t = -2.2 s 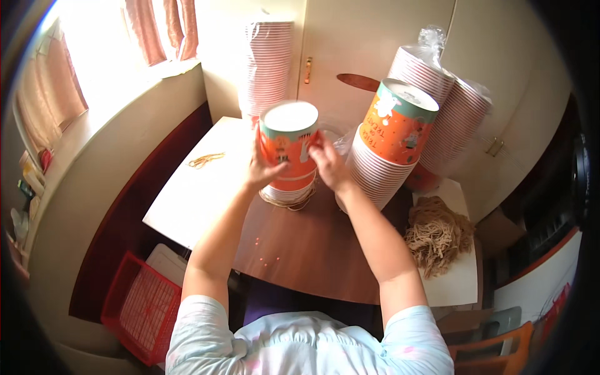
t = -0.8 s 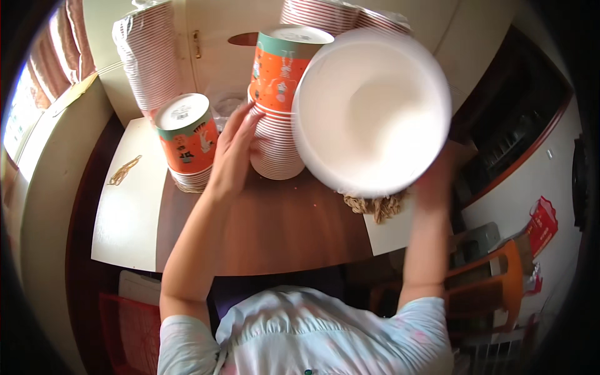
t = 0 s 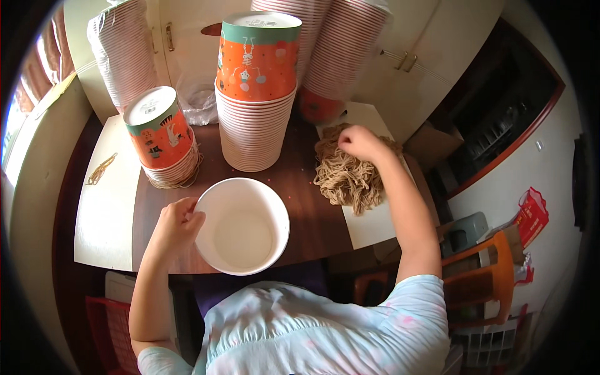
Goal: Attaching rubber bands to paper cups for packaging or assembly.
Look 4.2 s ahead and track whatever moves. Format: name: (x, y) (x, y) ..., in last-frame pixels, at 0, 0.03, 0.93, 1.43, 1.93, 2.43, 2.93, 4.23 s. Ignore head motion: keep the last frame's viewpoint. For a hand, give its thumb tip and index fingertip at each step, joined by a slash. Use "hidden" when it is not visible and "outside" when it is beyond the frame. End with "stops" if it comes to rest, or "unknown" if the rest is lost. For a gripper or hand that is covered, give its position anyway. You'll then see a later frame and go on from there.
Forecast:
orange paper bucket cup: (242, 226) (241, 227) (239, 231) (239, 231) (246, 227) (246, 227) (261, 216) (256, 203)
piece of tan twine: hidden hidden (273, 152) (217, 207) (207, 217) (206, 218) (290, 196) (254, 248)
left hand: (197, 217)/(200, 210) (198, 216)/(200, 208) (248, 190)/(250, 200) (210, 221)/(209, 218) (189, 225)/(192, 218) (195, 226)/(197, 219) (212, 226)/(210, 223) (249, 272)/(255, 256)
right hand: (340, 145)/(341, 142) (340, 142)/(342, 139) (287, 132)/(286, 133) (221, 215)/(218, 205) (216, 216)/(219, 218) (216, 218)/(218, 219) (220, 217)/(221, 218) (256, 293)/(244, 287)

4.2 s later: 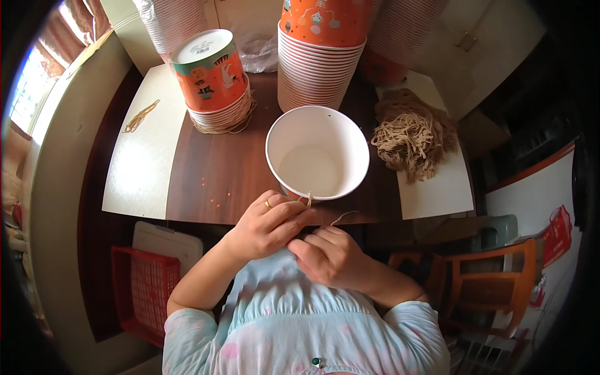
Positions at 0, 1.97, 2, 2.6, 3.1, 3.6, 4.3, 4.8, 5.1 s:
orange paper bucket cup: (317, 154) (289, 148) (289, 148) (289, 148) (270, 154) (272, 147) (271, 142) (271, 143) (291, 154)
piece of tan twine: (310, 201) (291, 202) (291, 202) (292, 203) (286, 210) (286, 205) (285, 201) (283, 217) (295, 210)
left hand: (300, 227)/(312, 210) (279, 216)/(277, 207) (279, 216)/(278, 207) (280, 214)/(281, 203) (271, 218)/(270, 208) (274, 215)/(276, 209) (278, 221)/(283, 222) (275, 249)/(272, 256) (244, 259)/(252, 250)
right hand: (303, 252)/(293, 243) (295, 205)/(283, 199) (296, 205)/(283, 199) (299, 205)/(285, 198) (306, 194)/(294, 196) (302, 185)/(296, 191) (290, 210)/(284, 199) (291, 187)/(291, 182) (341, 175)/(341, 170)

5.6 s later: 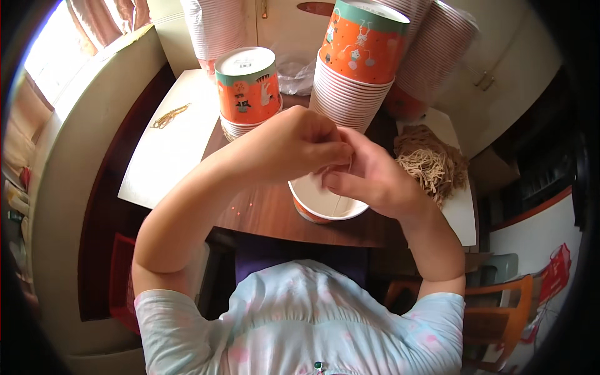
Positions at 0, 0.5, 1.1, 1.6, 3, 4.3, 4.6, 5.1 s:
orange paper bucket cup: (326, 189) (326, 189) (326, 189) (341, 188) (344, 176) (347, 182) (333, 191) (317, 170)
piece of tan twine: (343, 183) (326, 167) (339, 201) (345, 203) (325, 207) (357, 180) (348, 197) (297, 201)
left hand: (346, 152)/(335, 158) (300, 165)/(296, 181) (311, 153)/(305, 158) (295, 188)/(293, 168) (292, 219)/(294, 222) (306, 216)/(306, 214) (297, 221)/(298, 219) (286, 218)/(285, 213)
right hand: (328, 176)/(312, 145) (348, 169)/(348, 165) (315, 156)/(315, 155) (316, 177)/(316, 178) (343, 226)/(347, 212) (327, 219)/(327, 216) (317, 239)/(321, 236) (307, 226)/(308, 219)

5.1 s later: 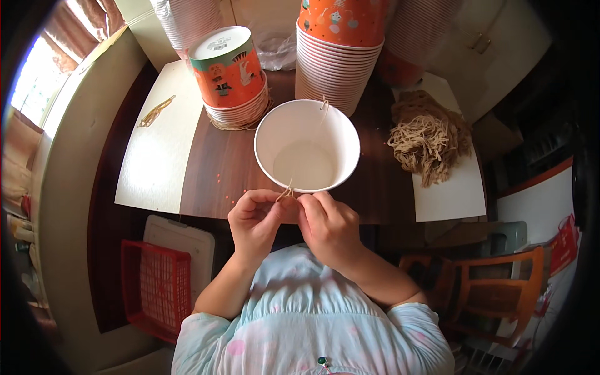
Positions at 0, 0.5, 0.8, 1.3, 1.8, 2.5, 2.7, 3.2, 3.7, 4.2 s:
orange paper bucket cup: (307, 147) (264, 147) (264, 145) (264, 147) (265, 146) (263, 146) (262, 145) (261, 144) (266, 142) (269, 157)
piece of tan twine: (291, 183) (267, 173) (265, 170) (269, 162) (270, 160) (263, 175) (261, 169) (263, 161) (264, 153) (246, 160)
left hand: (280, 202)/(279, 198) (268, 199)/(266, 196) (268, 199)/(266, 195) (274, 206)/(271, 199) (264, 211)/(262, 204) (256, 203)/(257, 198) (261, 199)/(259, 194) (262, 201)/(263, 196) (261, 202)/(258, 198) (233, 182)/(236, 186)
right hand: (305, 209)/(304, 201) (281, 200)/(270, 195) (289, 194)/(275, 190) (288, 198)/(277, 194) (293, 190)/(282, 190) (287, 188)/(274, 191) (289, 198)/(295, 186) (288, 196)/(287, 191) (284, 199)/(285, 185) (275, 200)/(275, 196)

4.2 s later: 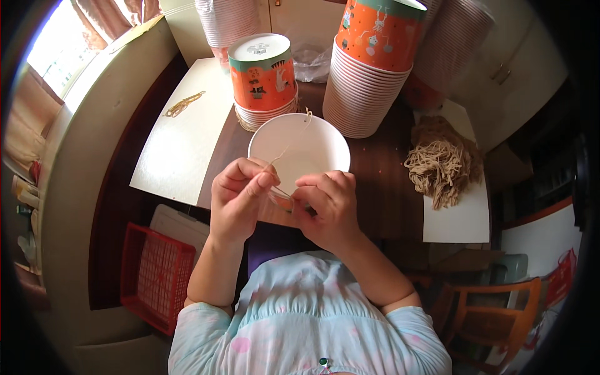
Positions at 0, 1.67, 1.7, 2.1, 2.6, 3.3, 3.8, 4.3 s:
orange paper bucket cup: (299, 159) (269, 66) (263, 70) stops
orange paper bucket cup: (380, 32) (380, 32) (380, 32) (378, 26) outside (331, 183) (337, 186) (337, 186)
piece of tan twine: hidden hidden hidden hidden hidden hidden (431, 76) (371, 110)
left hand: (265, 177)/(266, 182) (266, 84)/(230, 56) (265, 85)/(229, 58) (369, 90)/(312, 41) (384, 82)/(331, 38) (287, 161)/(295, 157) (301, 154)/(291, 147) (323, 131)/(340, 131)
right hand: (298, 201)/(299, 197) (290, 85)/(292, 68) (290, 91)/(293, 75) (392, 19)/(403, 4) unknown

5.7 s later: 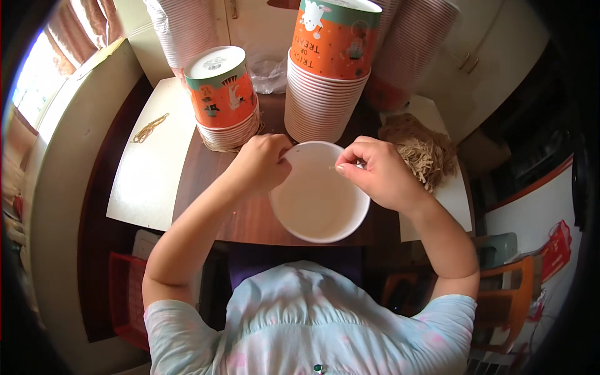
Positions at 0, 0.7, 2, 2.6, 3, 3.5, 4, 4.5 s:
orange paper bucket cup: (319, 191) (323, 198) (339, 182) (309, 162) (311, 167) (309, 171) (307, 172) (262, 163)
piece of tan twine: (334, 168) (286, 177) (306, 198) (298, 195) (289, 206) (295, 247) (285, 217) (277, 222)
left hand: (284, 163)/(288, 150) (269, 176)/(275, 174) (268, 201)/(275, 205) (286, 204)/(292, 200) (283, 228)/(289, 211) (281, 233)/(288, 221) (280, 228)/(280, 223) (271, 216)/(267, 214)
right hand: (342, 168)/(343, 167) (292, 177)/(295, 181) (329, 233)/(337, 217) (314, 208)/(317, 200) (288, 243)/(282, 234) (298, 225)/(294, 214) (292, 228)/(292, 219) (282, 212)/(272, 208)

